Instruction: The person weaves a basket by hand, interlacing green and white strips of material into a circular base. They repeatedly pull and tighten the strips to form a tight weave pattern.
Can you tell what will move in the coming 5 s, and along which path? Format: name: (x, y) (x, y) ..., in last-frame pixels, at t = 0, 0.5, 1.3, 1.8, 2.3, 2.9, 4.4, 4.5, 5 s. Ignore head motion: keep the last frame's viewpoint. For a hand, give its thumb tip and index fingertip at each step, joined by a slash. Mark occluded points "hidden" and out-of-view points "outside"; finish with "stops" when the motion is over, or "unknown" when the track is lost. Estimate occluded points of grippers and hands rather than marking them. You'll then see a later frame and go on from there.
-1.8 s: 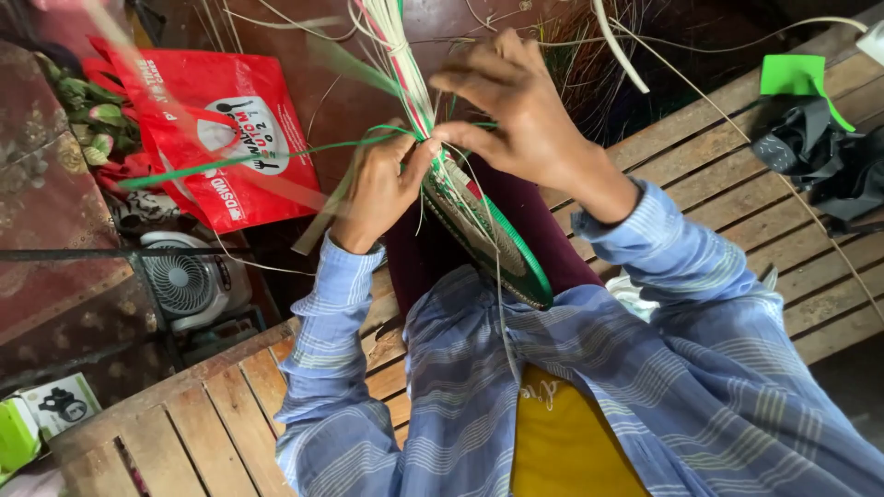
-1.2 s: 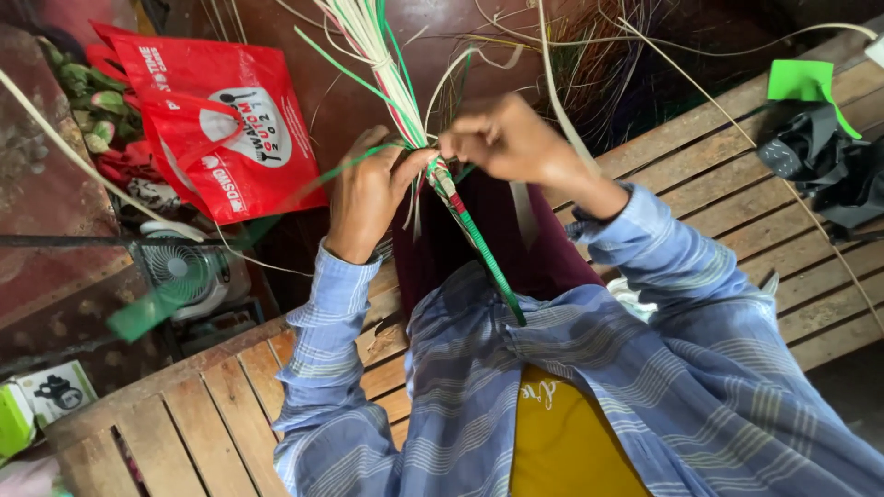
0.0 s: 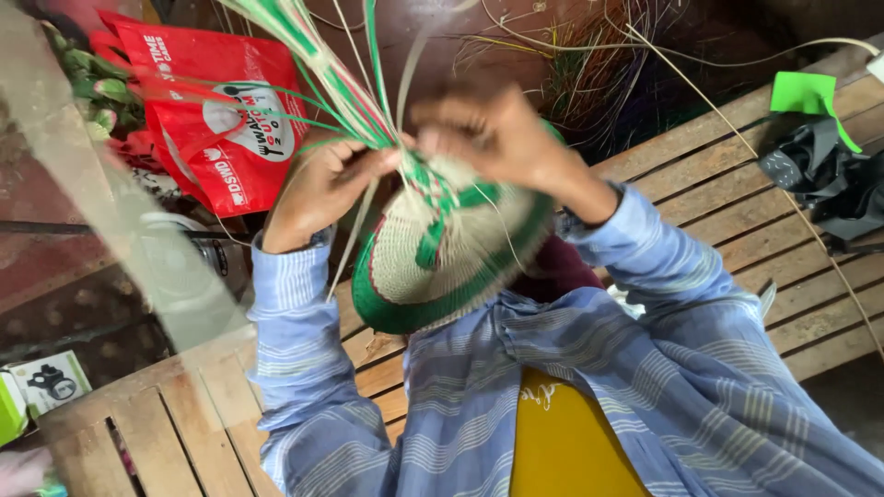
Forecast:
green and white woven basket piece with bundled strips: (445, 225) (475, 231) (484, 229) (493, 228) (488, 230) (487, 229) (505, 215) stops
left hand: (394, 157)/(403, 153) (448, 148)/(444, 140) (464, 144)/(450, 148) (480, 143)/(461, 155) (460, 135)/(451, 162) (475, 140)/(462, 152) (491, 125)/(488, 126) (486, 127)/(484, 127) (482, 130)/(478, 132)
right hand: (421, 140)/(411, 117) (465, 100)/(467, 98) (498, 127)/(485, 142) (490, 177)/(502, 174) (480, 162)/(468, 160) (485, 172)/(493, 169) (515, 122)/(530, 146) (516, 115)/(522, 128) (495, 94)/(498, 51)

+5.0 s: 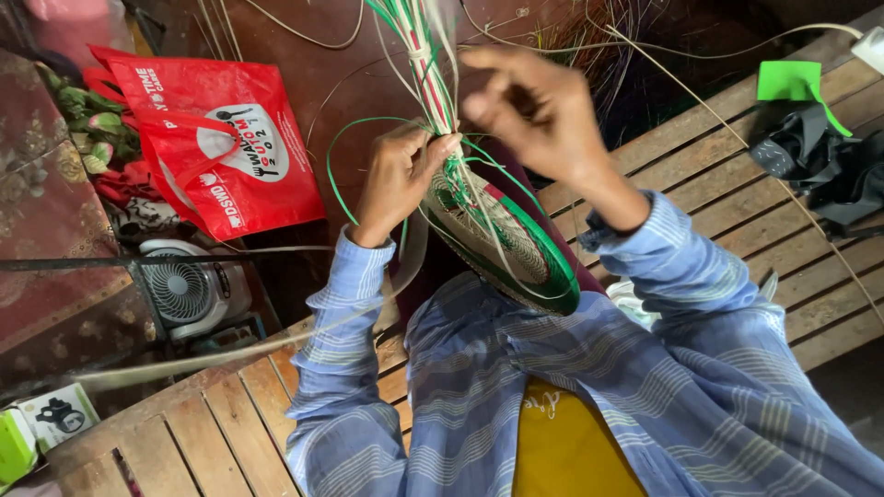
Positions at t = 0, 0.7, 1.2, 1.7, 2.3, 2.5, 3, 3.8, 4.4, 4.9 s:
green and white woven basket piece with bundled strips: (490, 228) (469, 237) (463, 243) (455, 244) (450, 245) (452, 248) (459, 253) (473, 245) (480, 241) (486, 235)
left hand: (458, 139)/(456, 142) (435, 161)/(411, 163) (424, 162)/(415, 168) (411, 163)/(400, 179) (415, 163)/(391, 183) (417, 166)/(400, 181) (429, 161)/(422, 179) (447, 155)/(437, 169) (447, 158)/(448, 152) (461, 151)/(459, 152)
right hand: (465, 104)/(464, 63) (440, 162)/(445, 173) (419, 178)/(416, 198) (428, 124)/(427, 136) (433, 167)/(428, 164) (428, 166)/(425, 171) (464, 133)/(420, 114) (441, 169)/(473, 183) (463, 146)/(455, 89) (502, 189)/(480, 164)

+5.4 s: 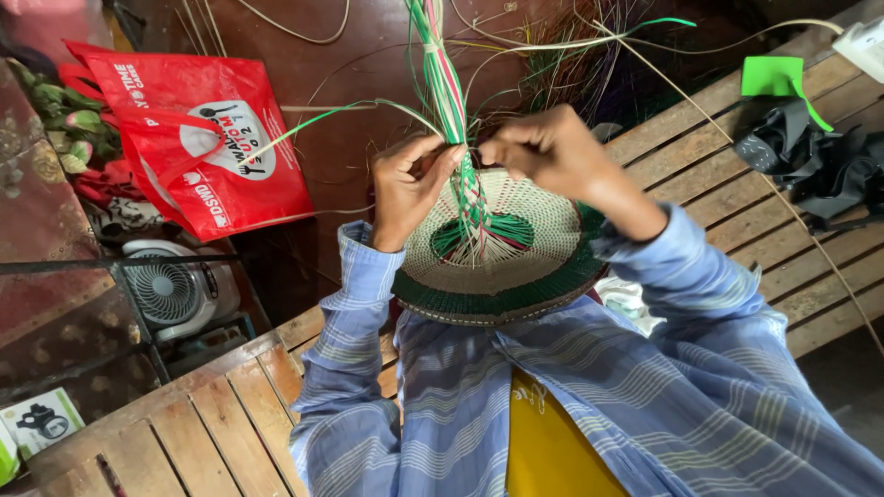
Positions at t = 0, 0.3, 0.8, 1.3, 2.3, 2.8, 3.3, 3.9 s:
green and white woven basket piece with bundled strips: (483, 235) (495, 231) (500, 226) (489, 225) (487, 235) (482, 233) (462, 239) (448, 235)
left hand: (459, 150)/(456, 144) (479, 135)/(471, 138) (466, 129)/(468, 130) (453, 137)/(428, 151) (436, 132)/(411, 153) (439, 150)/(434, 135) (403, 151)/(387, 166) (392, 146)/(350, 181)
right hand: (489, 157)/(485, 166) (567, 87)/(499, 93) (511, 158)/(462, 149) (491, 146)/(508, 150) (434, 226)/(433, 209) (439, 127)/(431, 128) (426, 100)/(420, 109) (402, 153)/(404, 150)

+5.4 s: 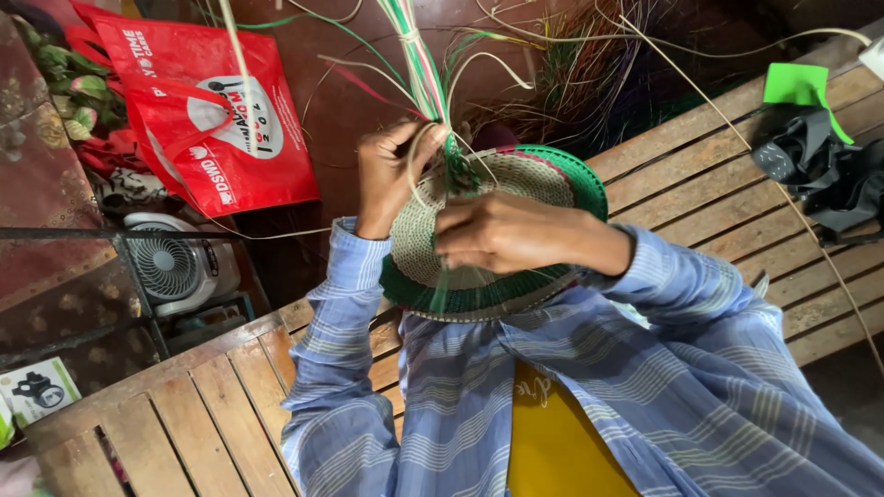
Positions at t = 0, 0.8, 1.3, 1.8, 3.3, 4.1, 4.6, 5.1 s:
green and white woven basket piece with bundled strips: (483, 228) (487, 225) (491, 224) (492, 226) (516, 224) (482, 227) stops
left hand: (446, 133)/(444, 132) (453, 133)/(446, 154) (466, 155)/(465, 133) (473, 143)/(461, 142) (494, 121)/(495, 121) (418, 133)/(404, 155) (418, 138)/(407, 154) (425, 145)/(410, 153)
right hand: (449, 261)/(449, 261) (452, 73)/(454, 69) (451, 70)/(468, 79) (497, 77)/(515, 77) (596, 62)/(518, 82) (435, 147)/(429, 137) (434, 148)/(456, 148) (466, 134)/(425, 112)

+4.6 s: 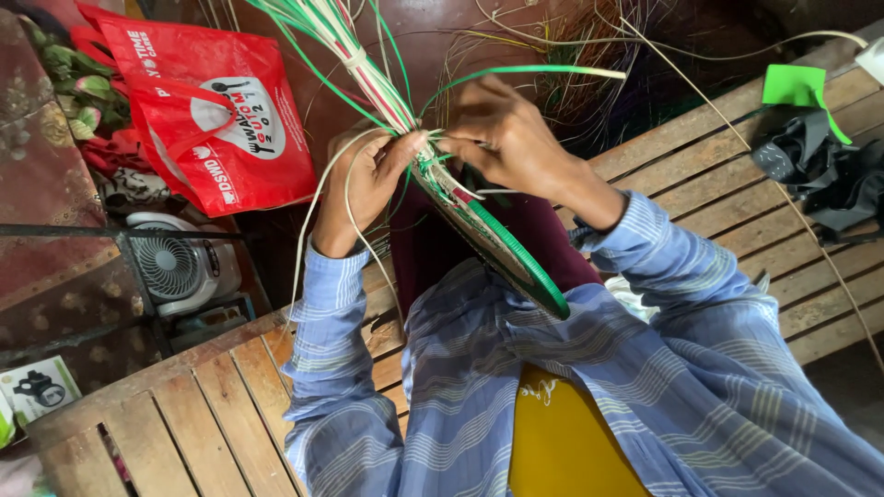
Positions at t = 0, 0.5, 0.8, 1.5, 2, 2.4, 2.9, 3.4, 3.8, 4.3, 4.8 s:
green and white woven basket piece with bundled strips: (483, 228) (486, 232) (478, 230) (462, 236) (462, 239) (455, 234) (465, 226) (478, 228) (475, 224) (462, 233) (467, 231)
left hand: (421, 138)/(409, 154) (427, 146)/(412, 154) (405, 136)/(388, 167) (415, 145)/(414, 151) (415, 139)/(416, 162) (422, 138)/(423, 109) (427, 137)/(431, 126) (465, 158)/(471, 130) (460, 142)/(466, 138) (413, 165)/(421, 145) (427, 139)/(413, 146)
right hand: (436, 148)/(457, 149) (470, 132)/(429, 111) (474, 112)/(447, 132) (413, 136)/(396, 143) (426, 145)/(436, 151) (440, 156)/(440, 157) (446, 87)/(436, 103) (390, 69)/(395, 85) (423, 16)/(419, 36) (411, 183)/(415, 145) (421, 157)/(453, 172)

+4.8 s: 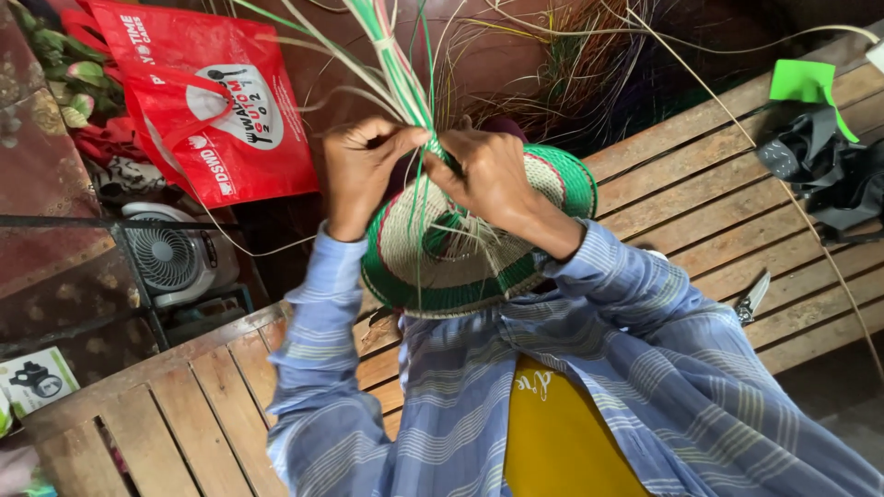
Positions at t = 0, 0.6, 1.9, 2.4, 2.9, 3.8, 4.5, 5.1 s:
green and white woven basket piece with bundled strips: (470, 228) (480, 225) (521, 221) (511, 218) (502, 220) (474, 231) (464, 232) (445, 225)
left hand: (429, 133)/(415, 140) (444, 128)/(436, 139) (499, 116)/(488, 123) (470, 115)/(468, 110) (455, 115)/(438, 123) (402, 130)/(372, 166) (405, 132)/(373, 162) (401, 137)/(378, 163)
right hand: (423, 152)/(455, 167) (459, 85)/(456, 47) (537, 74)/(559, 69) (458, 169)/(468, 109) (464, 167)/(479, 157) (456, 132)/(452, 90) (434, 147)/(428, 152) (422, 117)/(418, 120)

